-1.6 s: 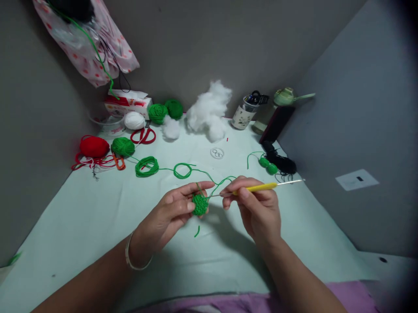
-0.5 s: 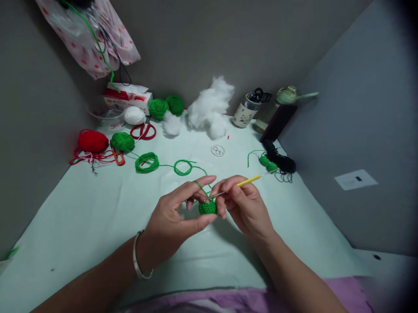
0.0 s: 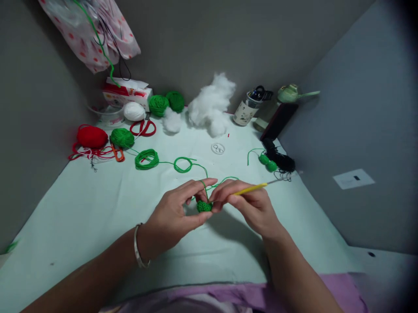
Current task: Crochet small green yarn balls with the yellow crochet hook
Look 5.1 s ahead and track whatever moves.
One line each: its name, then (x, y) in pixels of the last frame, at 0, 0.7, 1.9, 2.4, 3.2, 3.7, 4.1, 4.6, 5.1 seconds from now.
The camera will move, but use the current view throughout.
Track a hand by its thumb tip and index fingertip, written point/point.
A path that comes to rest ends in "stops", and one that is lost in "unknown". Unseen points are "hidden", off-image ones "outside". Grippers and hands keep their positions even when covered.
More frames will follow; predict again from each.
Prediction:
yellow crochet hook: (250, 189) (235, 249) (253, 182) (249, 187) (244, 218) (244, 249) (268, 206) (258, 181) (252, 185)
small green crocheted ball: (204, 206) (208, 199) (200, 201) (206, 201) (199, 195) (210, 204) (200, 196) (205, 202) (204, 201)
left hand: (210, 211)/(217, 183) (211, 194)/(217, 176) (201, 188)/(215, 177) (215, 210)/(214, 175) (207, 200)/(208, 174) (214, 202)/(218, 178) (208, 199)/(206, 168) (206, 191)/(216, 174) (216, 211)/(209, 170)
right hand: (227, 197)/(218, 205) (214, 209)/(203, 210) (240, 184)/(232, 189) (227, 189)/(220, 190) (215, 202)/(202, 202) (213, 217)/(210, 214) (237, 200)/(225, 196) (244, 185)/(234, 189) (233, 189)/(225, 191)

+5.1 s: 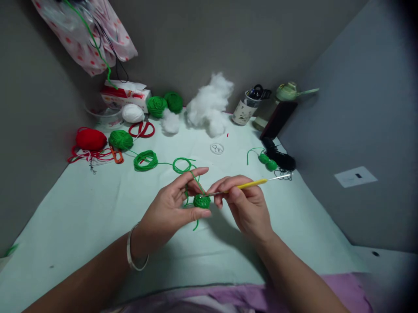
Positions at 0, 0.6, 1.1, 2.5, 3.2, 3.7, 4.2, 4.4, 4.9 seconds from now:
yellow crochet hook: (249, 184) (248, 189) (231, 242) (251, 209) (250, 182) (245, 224) (234, 245) (229, 253) (227, 249)
small green crocheted ball: (202, 202) (198, 202) (210, 195) (206, 205) (201, 204) (196, 200) (201, 197) (206, 200) (206, 198)
left hand: (213, 212)/(207, 170) (205, 208)/(210, 177) (203, 190)/(206, 172) (215, 213)/(216, 183) (212, 215)/(213, 182) (205, 201)/(203, 174) (202, 194)/(200, 170) (212, 203)/(204, 173) (207, 196)/(200, 171)
right hand: (229, 189)/(221, 191) (225, 195)/(213, 201) (215, 206)/(201, 208) (219, 202)/(211, 197) (233, 189)/(221, 194) (213, 208)/(200, 209) unknown

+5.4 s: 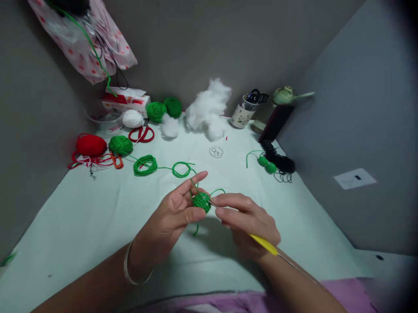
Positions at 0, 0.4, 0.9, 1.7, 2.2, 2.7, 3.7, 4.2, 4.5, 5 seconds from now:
yellow crochet hook: (261, 242) (252, 247) (256, 198) (252, 205) (248, 186) (254, 189) (258, 207) (260, 216) (256, 192) (248, 201)
small green crocheted ball: (202, 203) (196, 202) (191, 206) (206, 207) (201, 204) (200, 205) (200, 201) (198, 205) (193, 207) (200, 202)
left hand: (210, 209)/(207, 175) (209, 207)/(198, 171) (191, 187)/(210, 185) (215, 212)/(208, 179) (211, 209)/(206, 179) (211, 210)/(206, 181) (205, 201)/(200, 177) (202, 201)/(204, 173) (196, 194)/(208, 178) (205, 207)/(207, 176)
right hand: (226, 218)/(211, 213) (220, 221)/(207, 213) (233, 199)/(225, 198) (220, 202)/(212, 202) (232, 191)/(223, 197) (233, 195)/(221, 201) unknown

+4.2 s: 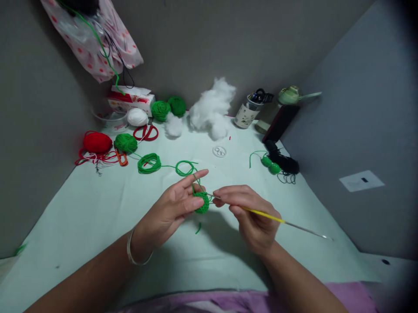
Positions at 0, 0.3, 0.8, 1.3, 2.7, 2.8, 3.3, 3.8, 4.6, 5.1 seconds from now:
yellow crochet hook: (265, 215) (261, 191) (253, 200) (252, 193) (259, 200) (259, 202) (250, 222) (236, 256) (268, 226) (266, 200)
small green crocheted ball: (202, 203) (197, 205) (204, 200) (204, 202) (201, 201) (201, 200) (198, 202) (212, 203) (205, 203) (198, 202)
left hand: (206, 199)/(208, 172) (200, 191)/(212, 177) (209, 204)/(211, 174) (213, 209)/(209, 175) (211, 207)/(207, 177) (210, 206)/(206, 179) (204, 204)/(206, 182) (208, 198)/(210, 177) (209, 202)/(210, 173) (201, 190)/(210, 176)
right hand: (229, 207)/(220, 201) (237, 195)/(229, 194) (230, 201)/(220, 198) (230, 196)/(219, 194) (232, 200)/(220, 205) (230, 201)/(218, 204) (218, 209)/(207, 210) (215, 213)/(201, 216) (228, 212)/(220, 205) (237, 199)/(228, 198)

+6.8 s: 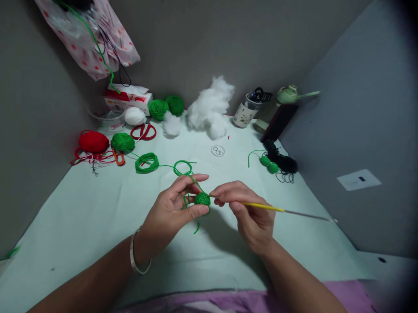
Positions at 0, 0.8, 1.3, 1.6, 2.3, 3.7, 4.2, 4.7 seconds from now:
yellow crochet hook: (266, 207) (267, 219) (261, 217) (235, 253) (260, 206) (228, 239) (246, 185) (255, 206)
small green crocheted ball: (202, 200) (202, 198) (204, 200) (208, 202) (192, 196) (203, 210) (199, 212) (195, 205)
left hand: (210, 206)/(208, 179) (206, 202)/(209, 181) (208, 203)/(209, 182) (210, 201)/(211, 178) (199, 194)/(205, 176) (204, 193)/(206, 175) (205, 200)/(211, 178) (204, 195)/(209, 179)
right hand: (230, 203)/(217, 203) (228, 207)/(216, 207) (219, 207)/(208, 207) (208, 213)/(202, 210) (226, 201)/(218, 199) (210, 206)/(197, 199) (228, 190)/(218, 194) (222, 199)/(212, 196)

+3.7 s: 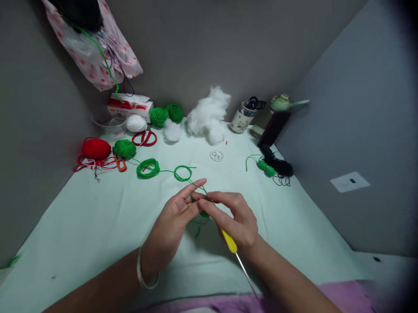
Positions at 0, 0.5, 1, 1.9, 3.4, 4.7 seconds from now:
yellow crochet hook: (229, 240) (244, 188) (252, 207) (228, 226) (248, 214) (246, 199)
small green crocheted ball: (204, 213) (200, 215) (196, 209) (201, 211) (203, 220) (202, 220)
left hand: (204, 196)/(205, 180) (206, 203)/(211, 183) (204, 198)/(208, 183) (207, 198)/(202, 176) (211, 200)/(207, 180) (213, 203)/(211, 185)
right hand: (210, 209)/(198, 202) (227, 193)/(218, 197) (222, 202)/(213, 199) (212, 203)/(200, 198) (217, 206)/(207, 202) (218, 199)/(208, 197)

